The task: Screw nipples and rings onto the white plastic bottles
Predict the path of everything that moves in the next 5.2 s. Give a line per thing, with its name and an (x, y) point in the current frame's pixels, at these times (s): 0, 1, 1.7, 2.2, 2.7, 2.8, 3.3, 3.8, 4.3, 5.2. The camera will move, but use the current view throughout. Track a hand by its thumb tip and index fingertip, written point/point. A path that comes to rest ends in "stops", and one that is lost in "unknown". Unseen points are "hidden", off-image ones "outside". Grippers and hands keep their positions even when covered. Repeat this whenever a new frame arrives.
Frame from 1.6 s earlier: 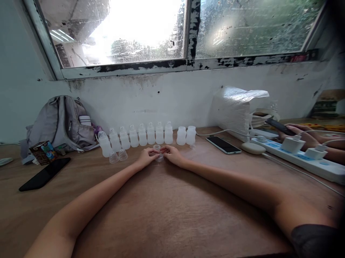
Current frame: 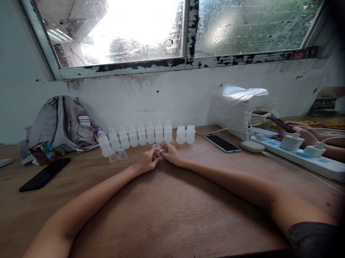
white plastic bottle: (181, 135) (181, 135) (179, 135) (178, 137) (168, 142) (167, 144) (163, 148) stops
white screw ring: (160, 151) (159, 152) (156, 147) (154, 147) stops
clear silicone nipple: (157, 153) (156, 153) (152, 148) (150, 148) (150, 148) (149, 147) stops
left hand: (160, 159)/(162, 152) (158, 147)/(157, 151) (153, 145)/(152, 148) (150, 143)/(151, 148) (150, 143)/(151, 147) (149, 143)/(149, 147) (146, 142)/(147, 146) (148, 141)/(147, 147) (148, 142)/(148, 149) (149, 143)/(149, 142)
right hand: (162, 152)/(163, 150) (160, 152)/(160, 148) (178, 133)/(181, 126) (177, 132)/(179, 126) (165, 148)/(169, 132) (165, 149)/(168, 135) (162, 154)/(162, 145) stops

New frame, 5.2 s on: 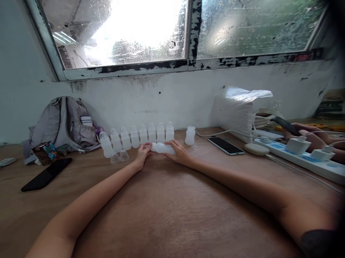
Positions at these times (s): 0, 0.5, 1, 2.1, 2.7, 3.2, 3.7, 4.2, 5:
white plastic bottle: (166, 148) (170, 146) (171, 150) (171, 147) (172, 143) (170, 148) (168, 152) (162, 147) (174, 141)
white screw ring: (155, 147) (159, 148) (160, 152) (161, 148) (162, 144) (160, 151) (158, 155) (151, 146) (175, 133)
clear silicone nipple: (150, 147) (155, 149) (156, 153) (155, 149) (157, 144) (155, 152) (153, 156) (147, 145) (175, 129)
clear bottle cap: (123, 156) (123, 156) (123, 156) (125, 155) (151, 146) (154, 153) (153, 156) (146, 145) (175, 128)
left hand: (151, 144)/(151, 144) (157, 149)/(156, 145) (163, 157)/(160, 151) (126, 153)/(129, 145) (149, 145)/(149, 146) (158, 158)/(153, 150) (156, 163)/(154, 153) (153, 151)/(147, 140) (156, 155)/(156, 152)
right hand: (165, 154)/(164, 145) (168, 148)/(169, 142) (171, 144)/(172, 147) (172, 140)/(172, 144) (175, 138)/(173, 142) (171, 142)/(172, 146) (170, 145)/(171, 149) (164, 148)/(166, 146) (171, 148)/(175, 143)

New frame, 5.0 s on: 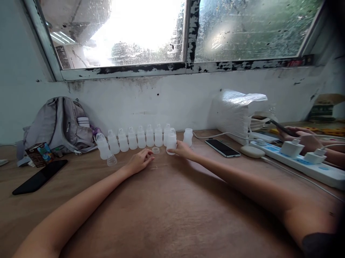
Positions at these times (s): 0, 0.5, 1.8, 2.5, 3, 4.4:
white plastic bottle: (171, 143) (176, 137) stops
white screw ring: (172, 135) (177, 129) stops
white screw ring: (156, 150) (156, 150) (154, 154) (154, 150) (157, 155) (159, 156)
clear silicone nipple: (172, 131) (177, 126) stops
clear silicone nipple: (192, 148) hidden (188, 146) (162, 153) (163, 150) (162, 156)
clear bottle cap: (172, 130) (177, 125) stops
left hand: (153, 158)/(153, 154) (153, 159)/(154, 155) (156, 157)/(156, 152) (154, 153)/(156, 147) (159, 159)/(159, 151) (161, 161)/(163, 154)
right hand: (168, 150)/(172, 145) (173, 145)/(177, 144) (187, 149)/(189, 146) (163, 155)/(163, 152) (166, 153)/(162, 152) (161, 157)/(164, 159)

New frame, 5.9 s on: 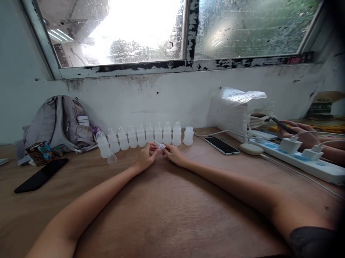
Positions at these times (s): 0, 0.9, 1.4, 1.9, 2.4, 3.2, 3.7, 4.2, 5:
white plastic bottle: (188, 136) (188, 136) (191, 134) (189, 120) (166, 139) (164, 141) (167, 145) (165, 148) (165, 149)
white screw ring: (161, 148) (159, 148) (156, 146) (152, 144) (152, 144) (154, 145) (154, 145) (155, 149) (154, 150)
clear silicone nipple: (158, 150) (154, 149) (153, 147) (148, 146) (148, 147) (150, 147) (150, 145) (151, 149) (150, 150)
left hand: (160, 151)/(157, 147) (156, 149)/(156, 148) (154, 146)/(154, 145) (148, 144)/(150, 145) (148, 143)/(150, 146) (150, 143)/(152, 146) (152, 147)/(151, 143) (155, 147)/(153, 146) (153, 144)/(153, 145)
right hand: (162, 148)/(162, 153) (194, 130)/(193, 121) (189, 136)/(189, 134) (191, 120)/(190, 120) (168, 140)/(167, 135) (167, 142)/(166, 137) (167, 140)/(166, 144) (165, 144)/(165, 146) (166, 144)/(166, 146)

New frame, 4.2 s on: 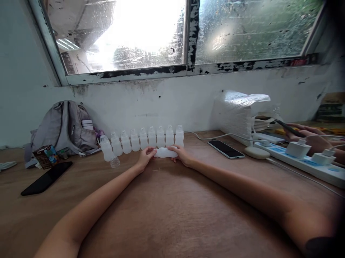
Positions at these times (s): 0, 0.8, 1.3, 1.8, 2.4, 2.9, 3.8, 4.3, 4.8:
white plastic bottle: (168, 152) (168, 153) (168, 152) (170, 152) (170, 152) (171, 154) (180, 154) (187, 172) (183, 190)
white screw ring: (157, 153) (157, 153) (158, 152) (159, 152) (160, 154) (161, 155) (167, 152) (170, 170) (163, 192)
clear silicone nipple: (154, 153) (153, 153) (154, 153) (155, 152) (156, 154) (156, 157) (161, 152) (163, 170) (154, 192)
clear bottle cap: (115, 162) (115, 162) (115, 162) (115, 162) (115, 162) (115, 162) (121, 160) (149, 173) (154, 192)
left hand: (157, 151)/(156, 149) (156, 148)/(156, 149) (156, 148)/(156, 148) (160, 152)/(160, 149) (161, 152)/(161, 153) (164, 160)/(163, 151) (123, 164)/(124, 157) (152, 175)/(150, 172) (159, 202)/(159, 189)
right hand: (168, 147)/(168, 149) (169, 147)/(169, 149) (169, 146)/(169, 149) (171, 145)/(171, 149) (171, 146)/(172, 150) (171, 146)/(172, 152) (182, 146)/(180, 151) (189, 164)/(187, 168) (186, 196)/(182, 185)

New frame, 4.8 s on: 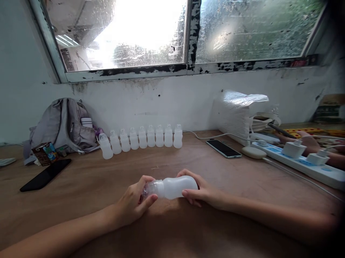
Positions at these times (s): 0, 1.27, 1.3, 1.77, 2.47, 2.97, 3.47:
white plastic bottle: (179, 187) (174, 183) (174, 181) (191, 146) (188, 140) stops
white screw ring: (160, 188) (157, 175) (157, 174) (189, 137) (189, 131) stops
clear silicone nipple: (151, 188) (149, 172) (150, 171) (187, 133) (190, 127) stops
clear bottle cap: (151, 188) (150, 172) (150, 171) (187, 133) (190, 127) stops
left hand: (155, 198)/(155, 186) (152, 180)/(148, 166) (152, 179)/(147, 166) (150, 178)/(149, 170) (152, 180)/(151, 173) (151, 181)/(151, 174) (152, 182)/(152, 176)
right hand: (182, 192)/(179, 182) (180, 195)/(171, 178) (179, 192)/(171, 176) (190, 153)/(192, 146) (191, 145)/(193, 137) (193, 147)/(193, 137) (189, 147)/(189, 142)

